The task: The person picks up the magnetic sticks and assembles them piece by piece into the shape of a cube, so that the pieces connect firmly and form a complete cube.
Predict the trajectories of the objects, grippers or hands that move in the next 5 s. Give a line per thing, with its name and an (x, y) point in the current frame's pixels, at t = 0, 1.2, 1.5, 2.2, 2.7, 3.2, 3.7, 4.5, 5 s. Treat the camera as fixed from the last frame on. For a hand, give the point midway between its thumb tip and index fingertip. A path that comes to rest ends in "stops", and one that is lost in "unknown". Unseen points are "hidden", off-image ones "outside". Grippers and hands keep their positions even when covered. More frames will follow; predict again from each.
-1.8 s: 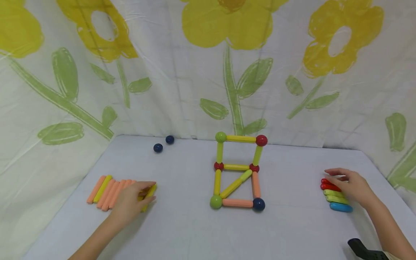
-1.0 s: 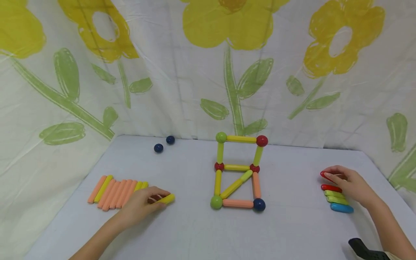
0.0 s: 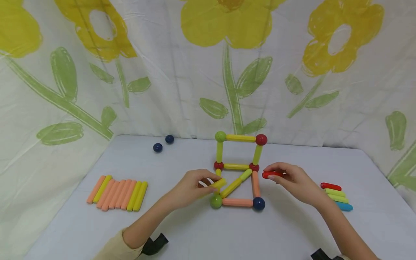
long yellow magnetic stick: (214, 186) (233, 185) (233, 184) (236, 172) (235, 162) (233, 162) stops
short red magnetic stick: (272, 175) (256, 180) (254, 172) (259, 163) (257, 158) (252, 159) (250, 154) stops
left hand: (216, 186) (236, 184) (236, 182) (229, 177) (212, 162) (212, 161) (218, 141) (223, 137) (223, 128)
right hand: (265, 175) (250, 178) (254, 169) (262, 161) (259, 158) (254, 159) (254, 153) stops

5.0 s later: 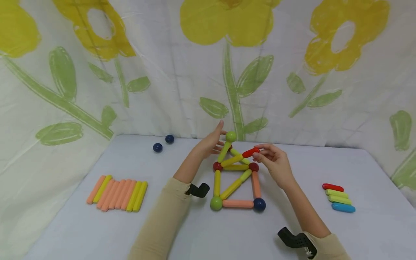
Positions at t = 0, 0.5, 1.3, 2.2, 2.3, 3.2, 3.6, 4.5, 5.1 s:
left hand: (223, 127) (231, 131) (245, 143) (242, 169) (241, 168) (233, 149) (226, 139) (220, 163) (220, 161)

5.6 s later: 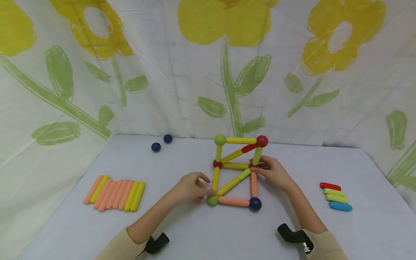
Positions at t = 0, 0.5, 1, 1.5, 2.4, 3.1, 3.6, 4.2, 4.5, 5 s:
long yellow magnetic stick: (231, 156) (245, 154) stops
short red magnetic stick: (250, 148) (262, 152) stops
long yellow magnetic stick: (131, 196) (131, 196) (131, 196) (132, 195) (170, 188) (204, 158) stops
left hand: (210, 188) (204, 173) (181, 176) (136, 192) (170, 183) (202, 156) (204, 155) (160, 138) (154, 143) (157, 141)
right hand: (248, 165) (255, 175) (258, 171) (270, 150) stops

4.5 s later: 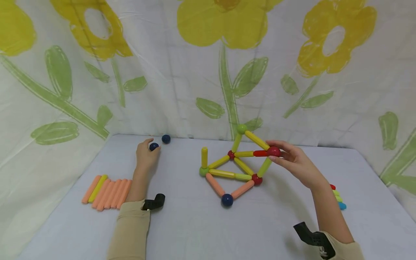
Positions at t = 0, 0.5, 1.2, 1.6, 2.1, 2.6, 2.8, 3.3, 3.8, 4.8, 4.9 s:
long yellow magnetic stick: (137, 195) (137, 195) (137, 195) (137, 195) (137, 195) (137, 195) (142, 198) (147, 198) (175, 156) (219, 133) (221, 134)
dark blue magnetic ball: (153, 147) (156, 143) (203, 143) (205, 143) stops
left hand: (152, 143) (155, 141) (201, 142) (201, 142) (170, 150) (141, 182) (144, 190) (148, 189) (173, 150) (215, 129) (217, 130)

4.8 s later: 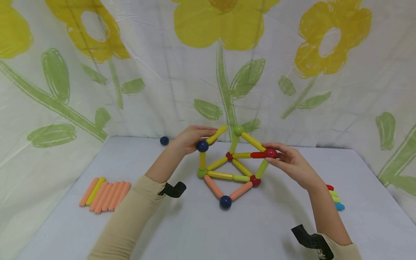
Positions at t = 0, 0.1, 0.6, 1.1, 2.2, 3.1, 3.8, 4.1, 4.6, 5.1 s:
long peach magnetic stick: (122, 195) (122, 195) (122, 195) (122, 195) (122, 195) (135, 202) (175, 191) (198, 188) (210, 189) (213, 192)
short red magnetic stick: (330, 188) (330, 188) (330, 188) (330, 188) (330, 188) (318, 180) (284, 170) (257, 172) (241, 178) (241, 187)
left hand: (213, 130) (215, 132) (218, 136) (194, 138) (127, 181) (145, 197) (188, 182) (210, 181) (222, 183) (223, 184)
right hand: (262, 153) (261, 153) (260, 154) (272, 156) (318, 180) (314, 178) (285, 170) (256, 171) (239, 178) (234, 185)

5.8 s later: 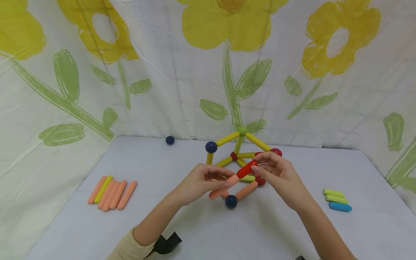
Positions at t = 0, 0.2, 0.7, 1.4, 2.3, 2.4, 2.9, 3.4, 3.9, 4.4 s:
long peach magnetic stick: (224, 186) (224, 183) (225, 165) (222, 163) (221, 162) (221, 161) (220, 158) stops
short red magnetic stick: (246, 169) (247, 167) (243, 158) (238, 152) (238, 150) (236, 148) (233, 143) stops
left hand: (229, 179) (226, 177) (207, 148) (209, 154) (215, 166) (214, 166) (213, 164) (213, 164) (206, 165) (203, 173)
right hand: (250, 165) (252, 163) (246, 157) (240, 148) (248, 129) (244, 129) (239, 130) (238, 132) (260, 132) (264, 172)

